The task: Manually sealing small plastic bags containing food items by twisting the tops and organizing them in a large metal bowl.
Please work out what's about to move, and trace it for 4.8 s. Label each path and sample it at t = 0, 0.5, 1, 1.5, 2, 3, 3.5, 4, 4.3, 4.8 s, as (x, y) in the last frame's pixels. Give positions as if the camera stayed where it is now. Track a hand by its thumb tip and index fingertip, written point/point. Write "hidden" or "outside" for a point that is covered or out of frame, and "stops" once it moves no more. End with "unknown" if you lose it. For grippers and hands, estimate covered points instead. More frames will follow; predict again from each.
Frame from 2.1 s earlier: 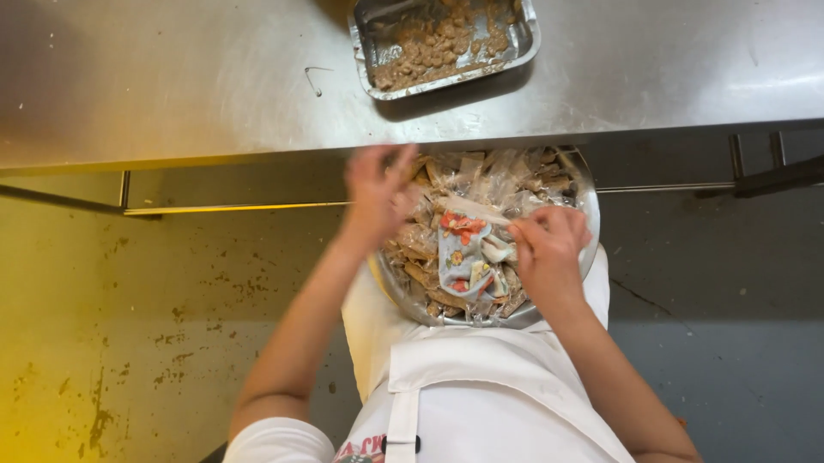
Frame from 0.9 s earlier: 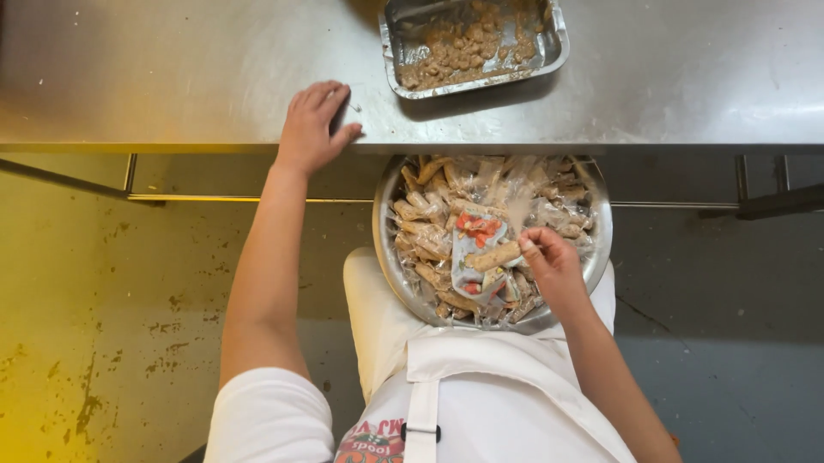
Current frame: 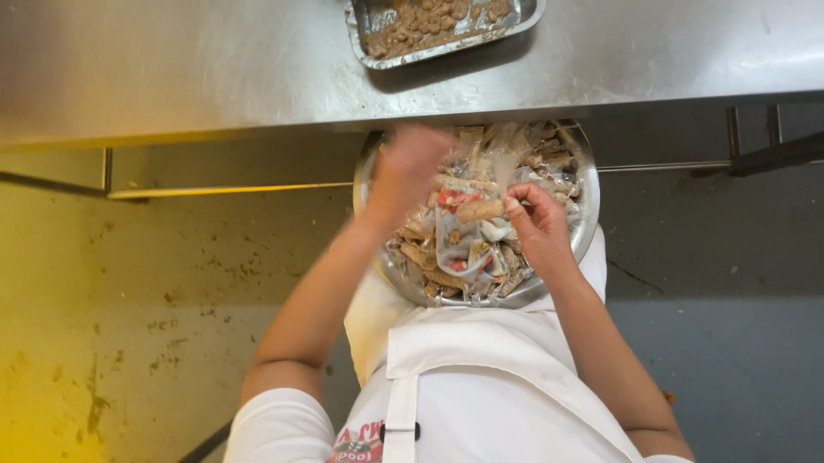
metal safety pin: (293, 53) (280, 40) stops
floral cloth: (463, 235) (463, 235) (463, 235) (463, 235) (463, 235) (472, 237) (475, 249) (472, 243) stops
small plastic bag of food: (482, 210) (492, 213) (503, 231) (487, 243) (484, 248) (481, 254) hidden hidden hidden hidden
small plastic bag of food: hidden hidden hidden hidden hidden hidden (497, 216) (499, 188) (510, 189) (534, 187)
left hand: (434, 146)/(440, 144) (481, 211)/(485, 205) (502, 243)/(501, 236) (488, 237)/(484, 233) (483, 245)/(482, 242) (465, 221)/(466, 224) (483, 220)/(496, 195) (487, 184)/(484, 167) (489, 185)/(495, 158) (528, 182)/(531, 175)
right hand: (508, 196)/(505, 197) (509, 209)/(509, 206) (515, 219)/(516, 207) (496, 234)/(507, 224) (490, 244)/(491, 236) (476, 247)/(470, 244) (500, 205)/(498, 204) (512, 172)/(501, 170) (542, 167)/(535, 159) (558, 170)/(552, 152)

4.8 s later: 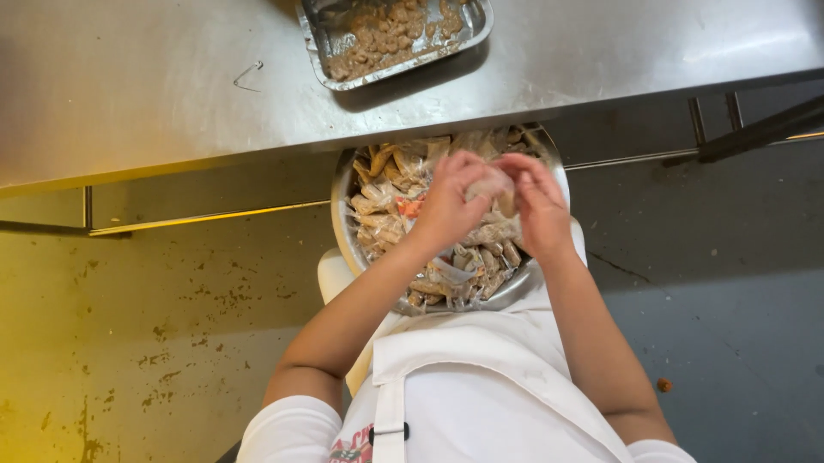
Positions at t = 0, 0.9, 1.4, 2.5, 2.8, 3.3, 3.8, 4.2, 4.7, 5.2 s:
metal safety pin: (246, 76) (246, 76) (246, 76) (246, 76) (246, 76) (255, 73) (266, 96) (270, 110) (241, 106) (202, 100)
small plastic bag of food: (502, 195) (481, 248) (480, 226) (453, 198) (449, 211) (456, 220) (460, 212) (464, 215) (459, 207) (463, 212)
left hand: (495, 191)/(497, 184) (459, 210)/(472, 205) (474, 228)/(465, 222) (446, 203)/(451, 212) (447, 192)/(448, 192) (256, 112)/(248, 86) (299, 153)/(276, 122) (291, 149)/(274, 119) (443, 202)/(445, 208) (316, 105)/(315, 90)
right hand: (523, 177)/(516, 161) (472, 226)/(464, 232) (479, 228)/(474, 234) (467, 186)/(462, 188) (452, 211)/(452, 204) (480, 205)/(477, 204) (485, 199)/(484, 195) (489, 202)/(489, 198) (472, 201)/(471, 199) (486, 208)/(483, 204)

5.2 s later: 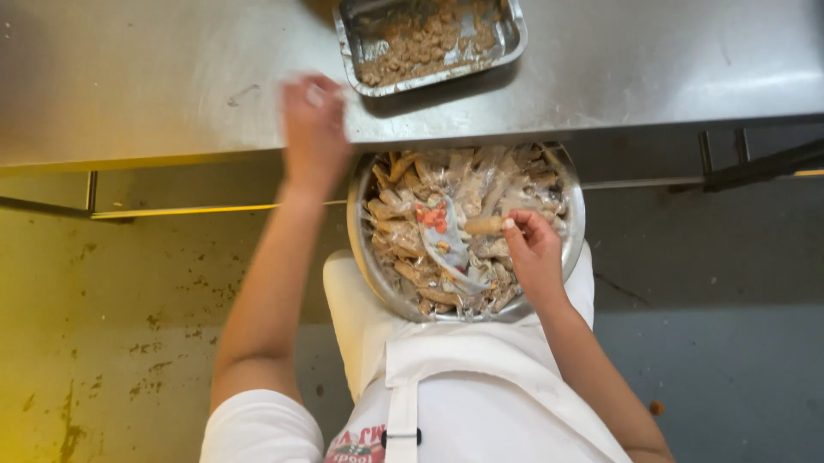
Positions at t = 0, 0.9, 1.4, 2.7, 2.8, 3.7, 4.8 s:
floral cloth: (444, 240) (444, 240) (478, 229) (453, 203) stops
small plastic bag of food: (484, 225) (470, 259) (475, 266) hidden hidden hidden hidden
small plastic bag of food: hidden hidden hidden (509, 246) (509, 239) (493, 262) (569, 231)
left hand: (347, 107)/(348, 92) (462, 258)/(466, 249) (462, 232)/(466, 227) (460, 142)/(460, 111) (446, 53)/outside (467, 171)/(473, 187) (426, 86)/(432, 80)
right hand: (508, 222)/(505, 218) (469, 251)/(482, 245) (476, 247)/(467, 246) (518, 242)/(521, 252) (519, 235)/(520, 241) (498, 243)/(485, 249) (566, 240)/(553, 252)

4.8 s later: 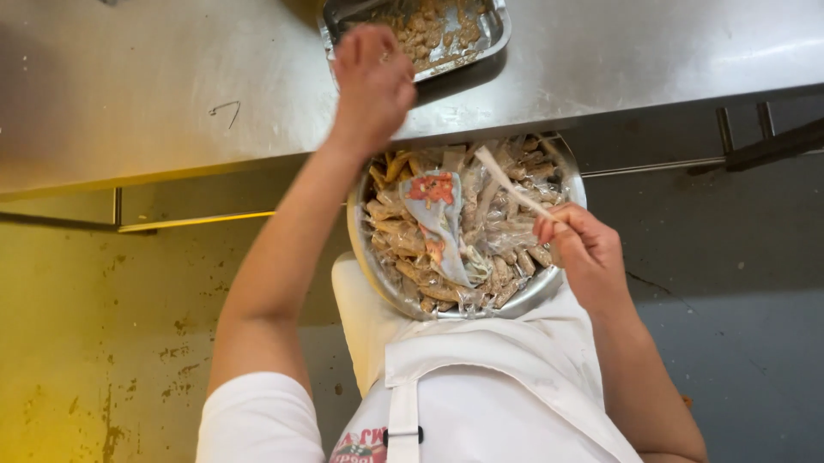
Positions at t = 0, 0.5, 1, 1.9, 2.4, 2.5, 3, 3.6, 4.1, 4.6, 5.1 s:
floral cloth: (436, 221) (436, 221) (436, 221) (436, 221) (436, 221) (436, 221) (454, 240) (426, 173) stops
small plastic bag of food: (551, 224) (466, 222) (465, 236) (470, 249) (473, 242) (475, 236) (478, 243) (496, 186) hidden hidden hidden
small plastic bag of food: hidden hidden hidden hidden hidden hidden hidden hidden (470, 242) (474, 249) (485, 264)
left hand: (402, 89)/(407, 83) (471, 218)/(468, 212) (455, 206)/(463, 221) (466, 250)/(467, 242) (472, 239)/(472, 236) (472, 234)/(474, 230) (473, 241)/(468, 210) (493, 223)/(488, 169) (450, 181)/(453, 157) (474, 195)/(485, 205) (430, 190)/(437, 173)
right hand: (549, 232)/(536, 246) (472, 208)/(472, 211) (479, 216)/(478, 218) (472, 240)/(481, 231) (481, 235)/(472, 228) (483, 235)/(471, 231) (481, 230)/(474, 237) (519, 177)/(508, 170) (470, 229)/(477, 224) (479, 225)/(469, 219) (481, 242)/(470, 249)

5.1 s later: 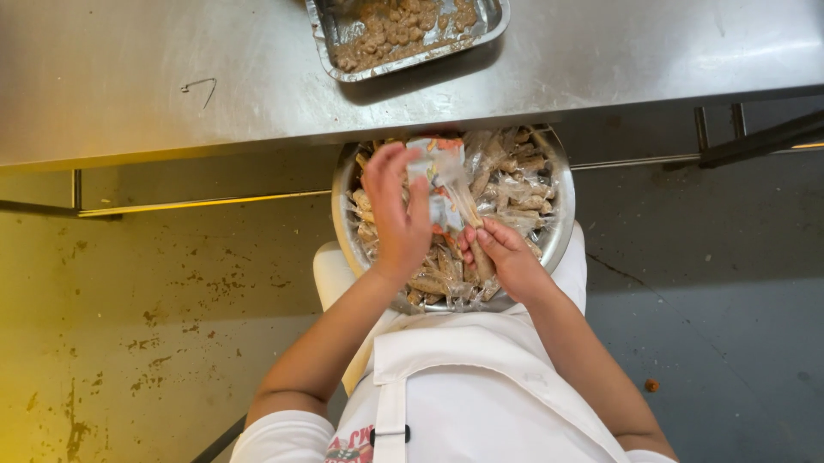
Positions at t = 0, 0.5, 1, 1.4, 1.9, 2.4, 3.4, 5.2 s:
small plastic bag of food: (480, 253) (476, 245) (505, 219) (530, 204) (468, 207) (467, 227) (457, 244) hidden
left hand: (430, 176)/(437, 159) (470, 238)/(485, 216) (478, 205)/(475, 198) (376, 93)/(372, 45) (464, 215)/(475, 228) (465, 228)/(464, 215) (455, 236)/(454, 231) unknown
right hand: (477, 231)/(466, 238) (472, 235)/(463, 244) (507, 222)/(498, 237) (530, 207)/(518, 218) (487, 188)/(481, 188) (473, 220)/(470, 215) (458, 238)/(460, 227) (483, 197)/(479, 193)

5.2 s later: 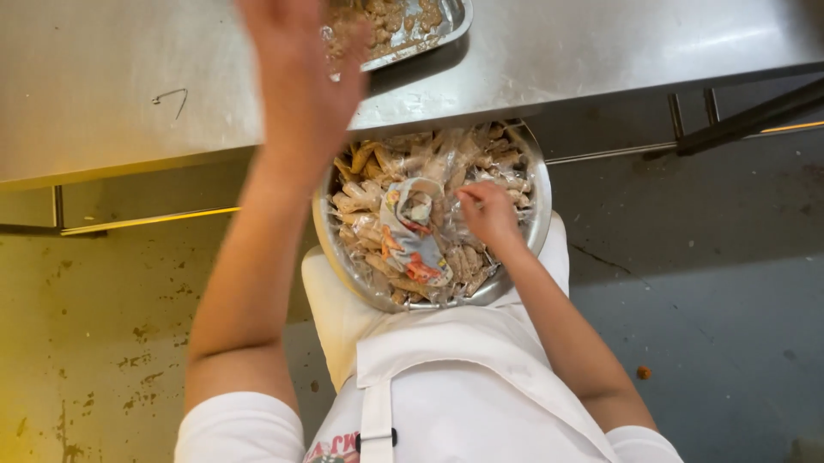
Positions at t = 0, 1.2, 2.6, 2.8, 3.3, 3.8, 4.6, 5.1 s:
metal safety pin: (173, 99) (173, 99) (173, 99) (173, 99) (173, 99) hidden hidden (247, 87)
small plastic bag of food: (456, 206) (453, 239) (420, 191) (404, 186) (395, 216) (429, 227) (454, 214) (450, 223)
right hand: (459, 194)/(456, 190) (447, 222)/(439, 231) (421, 199)/(422, 200) (430, 182)/(431, 178) (405, 218)/(405, 214) (453, 218)/(447, 214) (474, 207)/(471, 205) (472, 212)/(468, 213)

